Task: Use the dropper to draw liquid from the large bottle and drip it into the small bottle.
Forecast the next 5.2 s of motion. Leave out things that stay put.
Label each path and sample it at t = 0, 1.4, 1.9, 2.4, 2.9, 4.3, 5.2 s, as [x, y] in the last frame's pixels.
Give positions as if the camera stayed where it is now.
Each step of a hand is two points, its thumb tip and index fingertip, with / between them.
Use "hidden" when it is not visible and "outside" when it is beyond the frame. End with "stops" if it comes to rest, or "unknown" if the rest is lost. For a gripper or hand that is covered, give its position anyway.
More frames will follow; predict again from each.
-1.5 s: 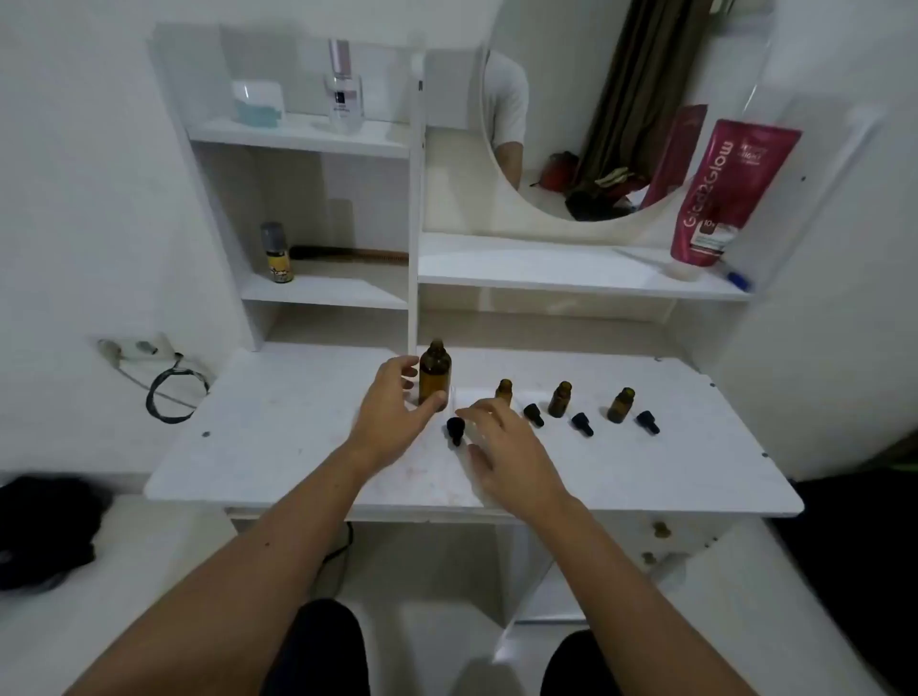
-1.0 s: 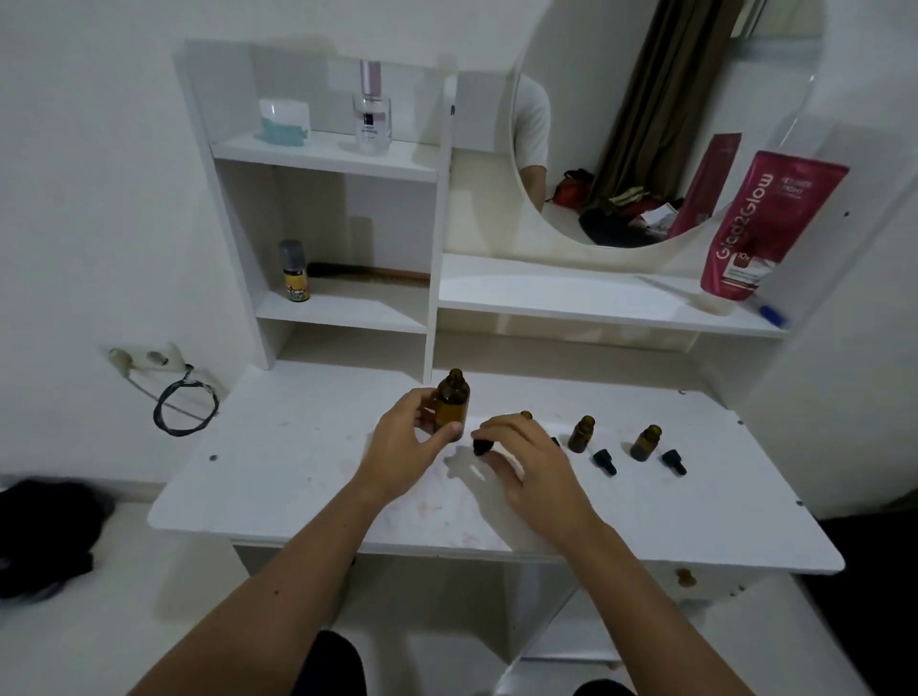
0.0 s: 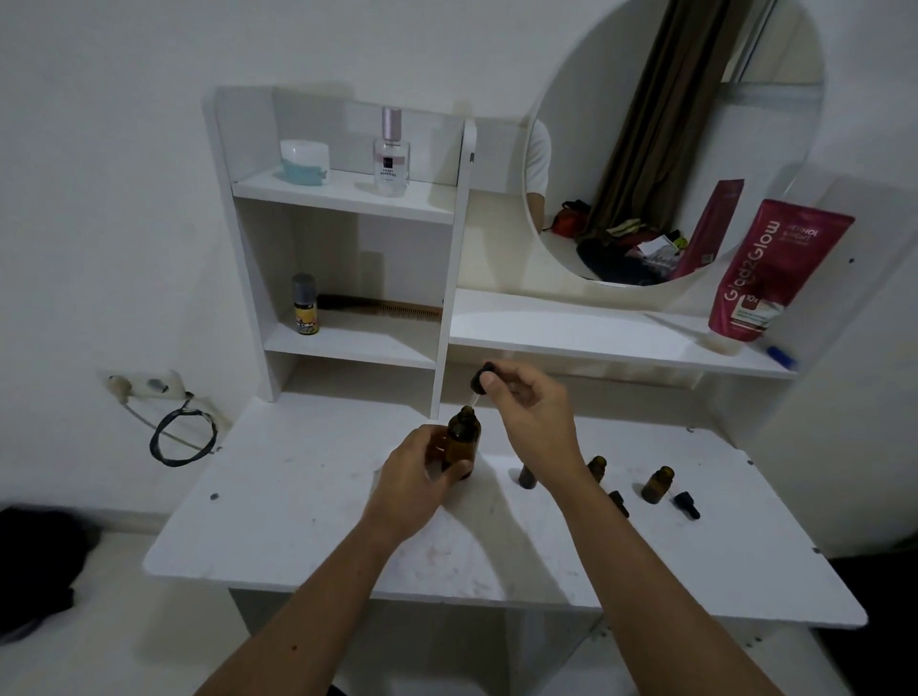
large black-capped glass dropper: [483, 380] [556, 375] [579, 407] [553, 433] [551, 434] [483, 374] [476, 385]
left hand: [469, 460]/[452, 433] [481, 483]/[460, 464] [540, 476]/[518, 443] [532, 471]/[528, 458] [530, 472]/[528, 459] [463, 460]/[450, 432] [460, 461]/[444, 433]
right hand: [489, 377]/[487, 363] [571, 366]/[567, 350] [588, 405]/[585, 393] [560, 428]/[556, 426] [560, 428]/[553, 424] [493, 367]/[489, 354] [487, 377]/[484, 365]

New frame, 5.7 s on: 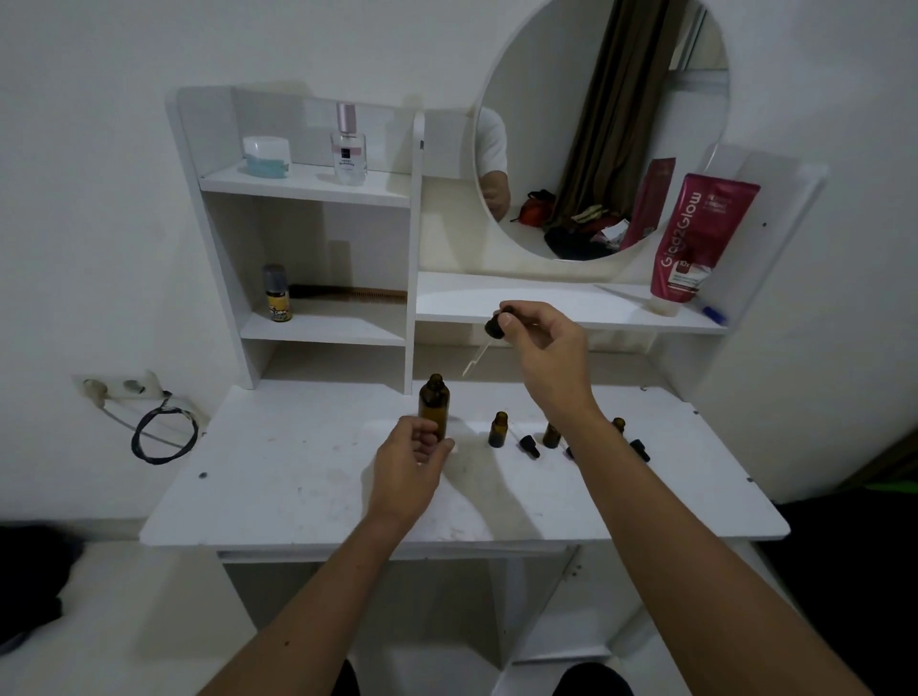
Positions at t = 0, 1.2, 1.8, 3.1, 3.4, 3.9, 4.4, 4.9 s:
large black-capped glass dropper: [496, 326] [515, 394] [511, 396] [455, 337] [439, 369] [438, 369] [484, 334] [539, 368]
left hand: [450, 442]/[434, 429] [502, 436]/[500, 419] [501, 436]/[499, 421] [441, 427]/[422, 401] [439, 427]/[424, 404] [438, 429]/[423, 405] [431, 431]/[405, 406] [494, 449]/[478, 424]
right hand: [507, 319]/[505, 307] [524, 387]/[517, 386] [520, 387]/[514, 385] [466, 331]/[462, 321] [444, 360]/[443, 357] [446, 359]/[442, 353] [495, 328]/[491, 316] [551, 363]/[549, 353]

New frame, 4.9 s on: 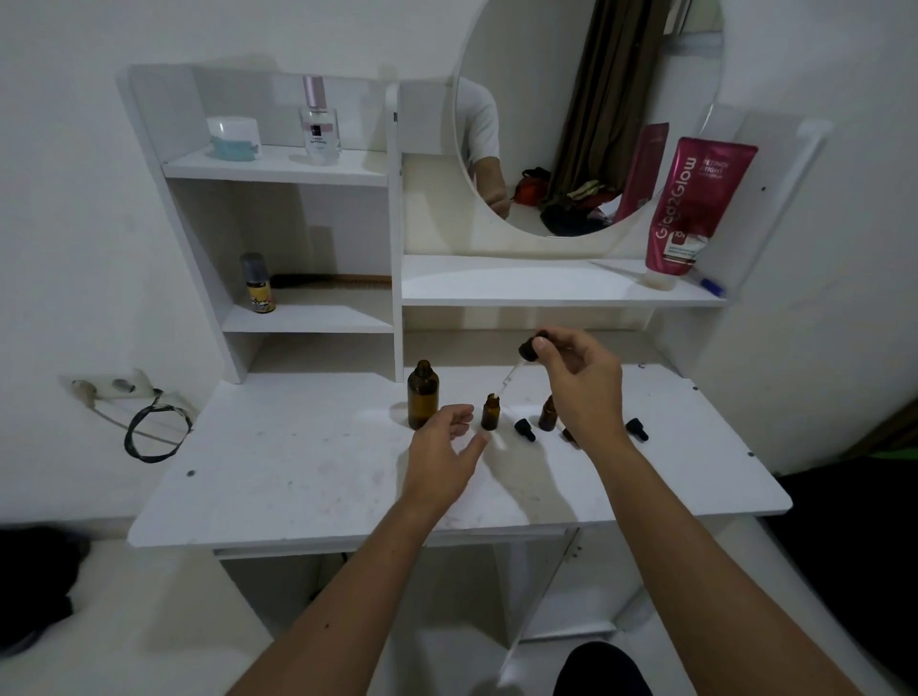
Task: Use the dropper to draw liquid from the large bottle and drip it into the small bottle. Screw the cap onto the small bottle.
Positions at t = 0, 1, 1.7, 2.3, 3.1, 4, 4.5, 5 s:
large black-capped glass dropper: [529, 349] [507, 375] [503, 380] [502, 332] [431, 336] [426, 361] stops
left hand: [487, 433]/[471, 408] [495, 418]/[492, 402] [495, 418]/[492, 403] [463, 429]/[447, 412] [435, 412]/[412, 392] [433, 419]/[398, 395] [477, 438]/[455, 417] [501, 420]/[485, 399]
right hand: [541, 343]/[540, 333] [516, 367]/[512, 365] [511, 371]/[507, 370] [513, 326]/[511, 315] [436, 328]/[434, 318] [529, 397]/[528, 386] [527, 437]/[537, 425] [540, 444]/[540, 434]

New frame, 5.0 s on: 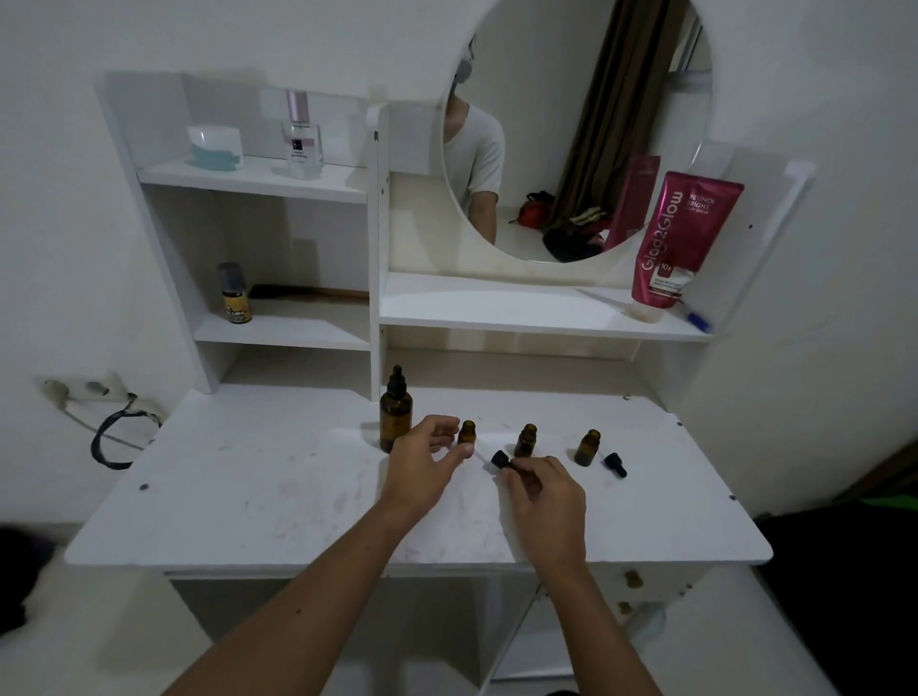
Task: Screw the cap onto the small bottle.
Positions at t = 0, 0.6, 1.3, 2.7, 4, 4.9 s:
small black dropper cap: [502, 461] [507, 416] [469, 421] stops
right hand: [511, 473]/[512, 462] [519, 428]/[520, 411] [480, 418]/[471, 406] [477, 420]/[473, 404] [470, 424]/[476, 408] [471, 407]/[481, 383]

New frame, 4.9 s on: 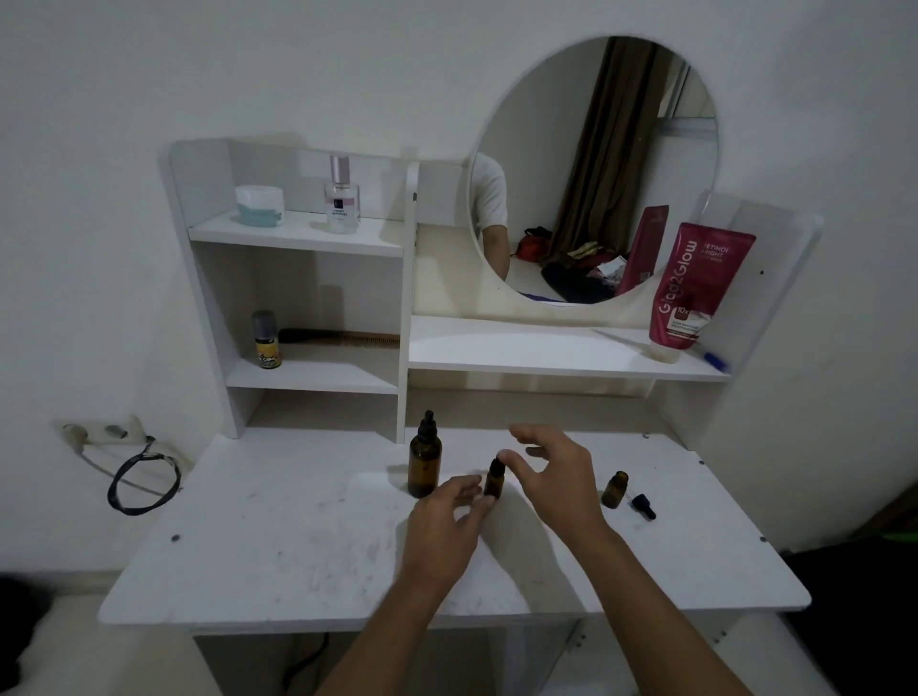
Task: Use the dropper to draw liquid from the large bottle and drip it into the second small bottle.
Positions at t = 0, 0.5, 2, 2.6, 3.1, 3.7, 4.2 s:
large black-capped glass dropper: [427, 426] [428, 427] [499, 390] [603, 423] [578, 436] [566, 449] [564, 451]
left hand: [490, 494]/[477, 473] [429, 486]/[400, 453] [440, 513]/[400, 471] [567, 518]/[545, 482] [560, 489]/[554, 470] stops
right hand: [501, 452]/[510, 428] [430, 432]/[434, 410] [514, 389]/[512, 378] [622, 421]/[619, 412] [596, 433]/[593, 428] [579, 444]/[578, 443] [579, 446]/[575, 444]

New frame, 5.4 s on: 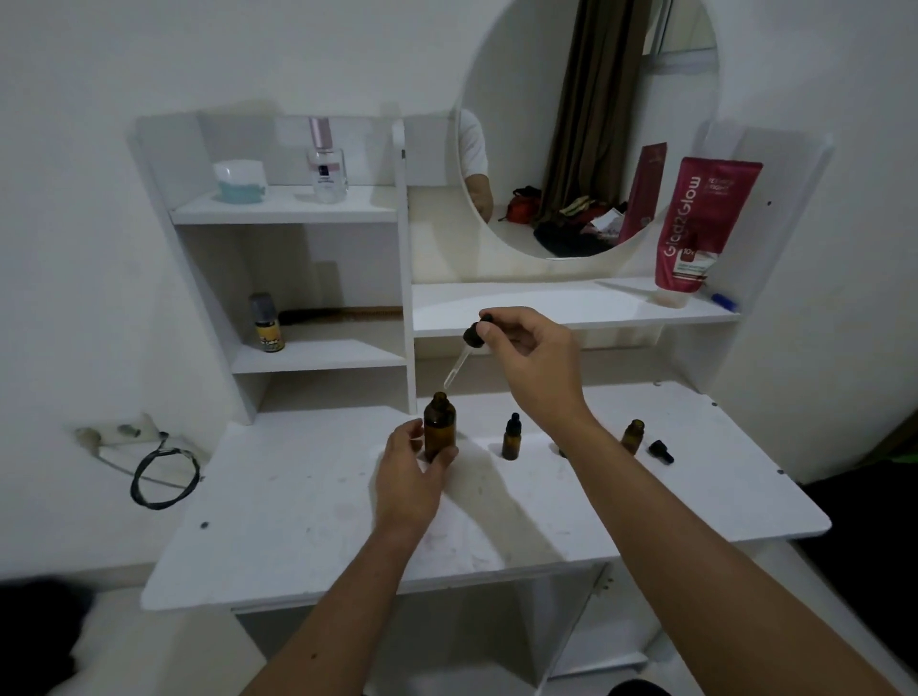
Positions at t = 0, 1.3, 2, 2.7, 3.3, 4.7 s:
large black-capped glass dropper: [475, 334] [437, 391] [438, 378] [588, 362] [629, 376] [585, 402]
left hand: [455, 445]/[422, 421] [447, 440]/[424, 425] [448, 442]/[422, 426] [478, 476]/[455, 455] [585, 449]/[555, 419] [574, 438]/[571, 428]
right hand: [487, 329]/[487, 317] [441, 385]/[441, 381] [445, 368]/[442, 361] [602, 355]/[599, 343] [644, 370]/[642, 361] [593, 393]/[588, 394]

